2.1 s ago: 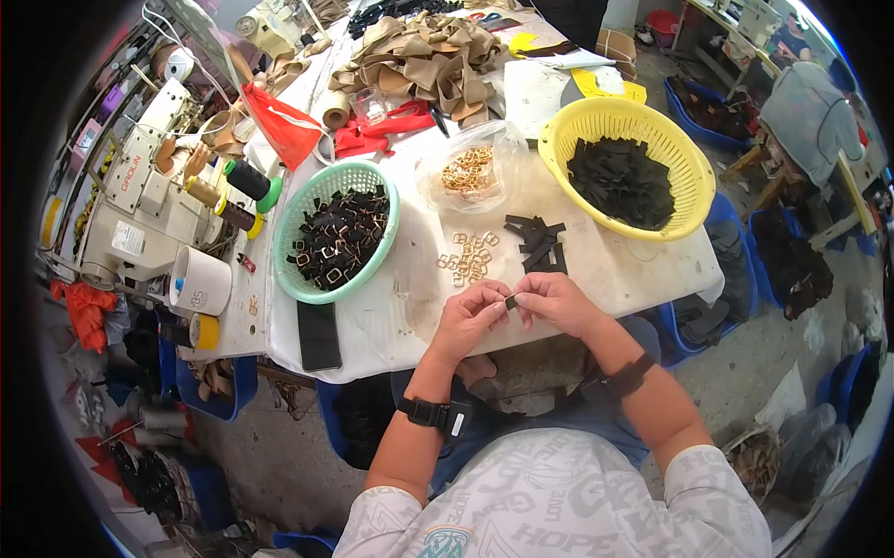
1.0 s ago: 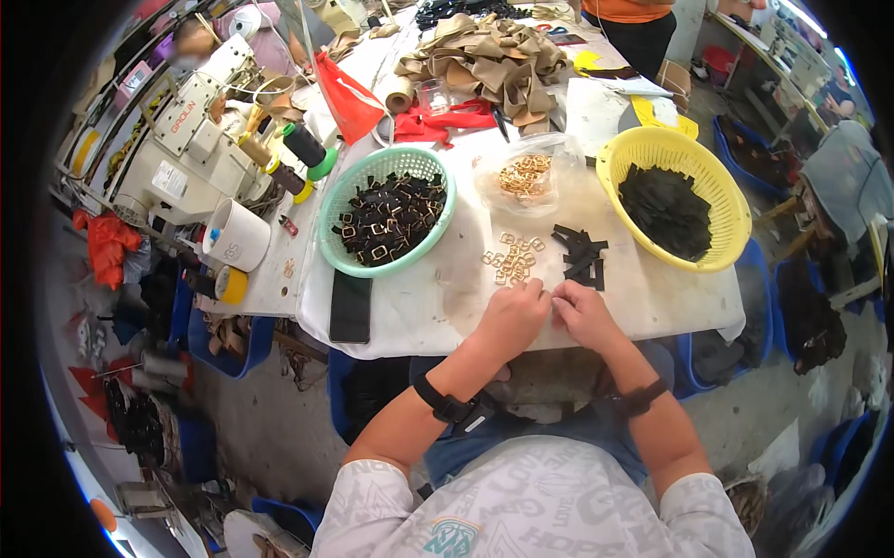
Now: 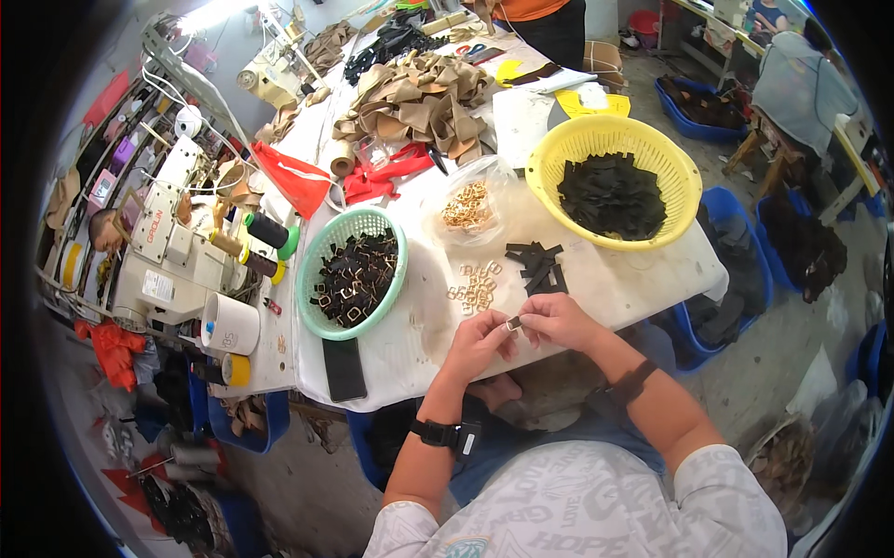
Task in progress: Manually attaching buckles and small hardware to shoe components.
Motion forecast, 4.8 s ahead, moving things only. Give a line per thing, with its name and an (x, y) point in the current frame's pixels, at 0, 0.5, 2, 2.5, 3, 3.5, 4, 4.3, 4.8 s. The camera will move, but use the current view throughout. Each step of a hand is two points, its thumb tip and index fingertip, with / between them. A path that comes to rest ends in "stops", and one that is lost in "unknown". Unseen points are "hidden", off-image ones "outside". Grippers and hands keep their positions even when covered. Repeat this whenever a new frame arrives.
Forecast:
gold buckle with black strap loop: (513, 324) (515, 321) (523, 320) (530, 322) (534, 326) stops
left hand: (509, 326)/(513, 328) (511, 323)/(514, 321) (520, 320)/(521, 328) (521, 324)/(527, 333) (524, 331)/(531, 335) (523, 339)/(529, 342) stops
right hand: (523, 321)/(520, 322) (524, 321)/(525, 315) (527, 320)/(529, 321) (515, 331)/(537, 323) (520, 335)/(541, 329) (524, 339)/(547, 335) stops

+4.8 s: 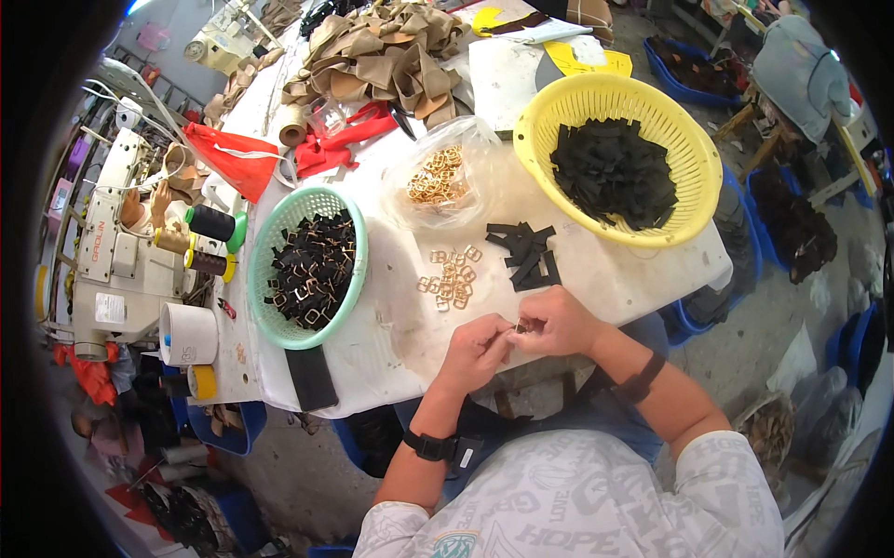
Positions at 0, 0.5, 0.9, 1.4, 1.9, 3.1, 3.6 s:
gold buckle with black strap loop: (522, 328) (514, 310) (510, 313) hidden hidden hidden hidden
left hand: (509, 333)/(513, 340) (508, 318)/(514, 328) (493, 313)/(492, 325) (304, 272)/(291, 271) (519, 364)/(516, 312) (517, 360)/(518, 310) (512, 357)/(518, 310)
right hand: (516, 337)/(535, 329) (521, 303)/(529, 308) (521, 307)/(532, 311) (510, 315)/(525, 312) (517, 386)/(497, 376) (504, 401)/(482, 389) (501, 400)/(475, 386)

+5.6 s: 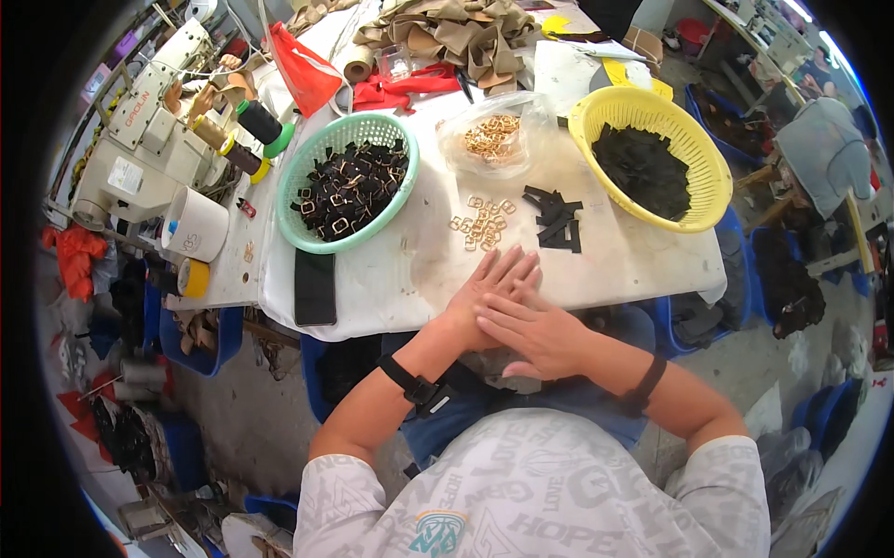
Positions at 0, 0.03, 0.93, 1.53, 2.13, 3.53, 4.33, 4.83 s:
short black strap: hidden hidden hidden (545, 241) (532, 256) stops
left hand: (523, 319)/(536, 268) (523, 319)/(535, 269) (498, 211)/(496, 195) (511, 255)/(515, 242) (514, 261)/(518, 252) (515, 258)/(519, 255) stops
right hand: (508, 371)/(488, 315) (515, 366)/(496, 313) (560, 246)/(562, 240) (555, 242)/(556, 230) (535, 263)/(530, 258) (535, 261)/(533, 260) (535, 263)/(535, 260) (527, 267)/(527, 261)

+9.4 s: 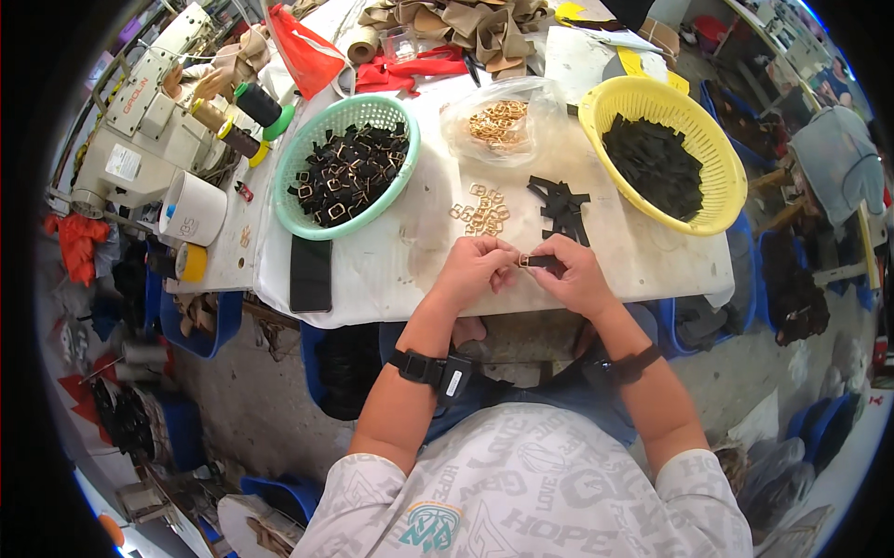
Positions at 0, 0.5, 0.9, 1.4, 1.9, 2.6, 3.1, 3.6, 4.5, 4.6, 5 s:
short black strap: (541, 261) (539, 264) (538, 265) (534, 261) (533, 259) (530, 252) (532, 249) (531, 245) (523, 259) (520, 259) (528, 249)
right hand: (535, 270)/(537, 255) (534, 272)/(536, 259) (532, 274)/(533, 259) (535, 271)/(536, 256) (534, 270)/(536, 254) (546, 255)/(540, 246) (550, 246)/(543, 240) (555, 241)/(546, 236) (531, 252)/(529, 254) (528, 254)/(528, 255) (536, 245)/(534, 251)

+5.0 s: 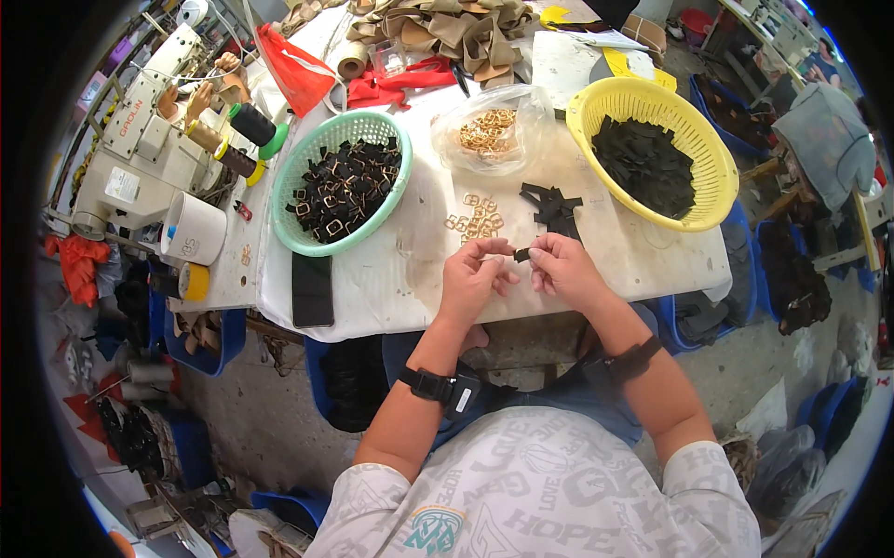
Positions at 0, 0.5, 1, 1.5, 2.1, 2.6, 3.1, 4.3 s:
left hand: (504, 255)/(508, 250) (514, 263)/(514, 264) (508, 257)/(514, 251) (514, 264)/(520, 256) (514, 271)/(519, 268) (512, 268)/(515, 269) (521, 273)/(520, 273) (517, 271)/(519, 282)
right hand: (531, 251)/(528, 257) (529, 258)/(528, 263) (535, 249)/(533, 254) (532, 256)/(530, 261) (528, 264)/(528, 267) (525, 264)/(526, 264) (532, 269)/(532, 268) (509, 279)/(532, 274)

